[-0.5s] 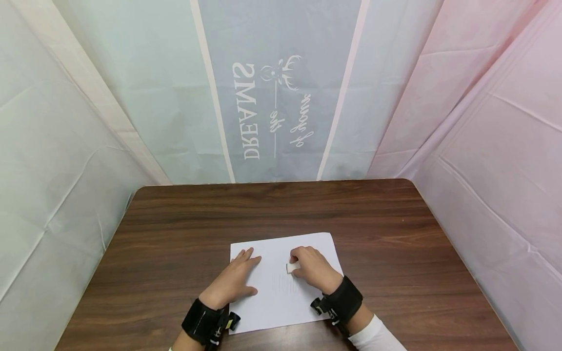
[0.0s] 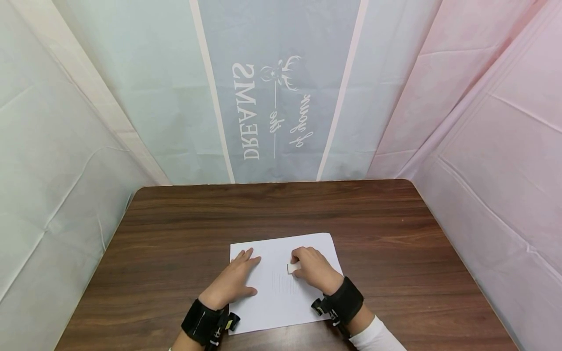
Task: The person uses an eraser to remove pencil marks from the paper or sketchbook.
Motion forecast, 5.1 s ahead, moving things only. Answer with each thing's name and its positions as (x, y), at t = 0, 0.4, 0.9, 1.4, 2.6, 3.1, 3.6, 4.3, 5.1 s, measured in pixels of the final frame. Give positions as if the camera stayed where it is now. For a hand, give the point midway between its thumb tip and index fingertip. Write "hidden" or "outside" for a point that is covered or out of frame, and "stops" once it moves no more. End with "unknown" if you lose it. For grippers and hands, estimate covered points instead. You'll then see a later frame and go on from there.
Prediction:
white eraser: (293, 268) (294, 268) (297, 268) (298, 268) (302, 267) (304, 268) (306, 268) (308, 268) (285, 271)
right hand: (297, 274) (299, 274) (300, 274) (302, 274) (307, 274) (308, 274) (310, 274) (312, 274) (284, 276)

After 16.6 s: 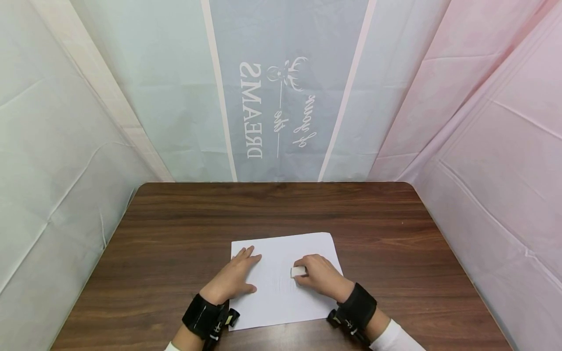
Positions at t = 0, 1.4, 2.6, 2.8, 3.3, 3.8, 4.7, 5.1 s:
right hand: (298, 276) (302, 277) (304, 277) (305, 277) (306, 277) (307, 277) stops

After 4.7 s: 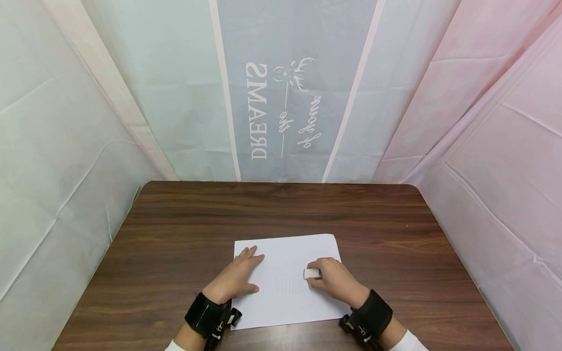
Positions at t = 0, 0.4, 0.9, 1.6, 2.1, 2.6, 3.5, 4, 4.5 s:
white eraser: (312, 273) (313, 273) (315, 274) (316, 274) (314, 274) (299, 270) (276, 277) stops
right hand: (313, 279) (314, 279) (316, 279) (317, 279) (314, 278) (299, 274) (277, 281) stops

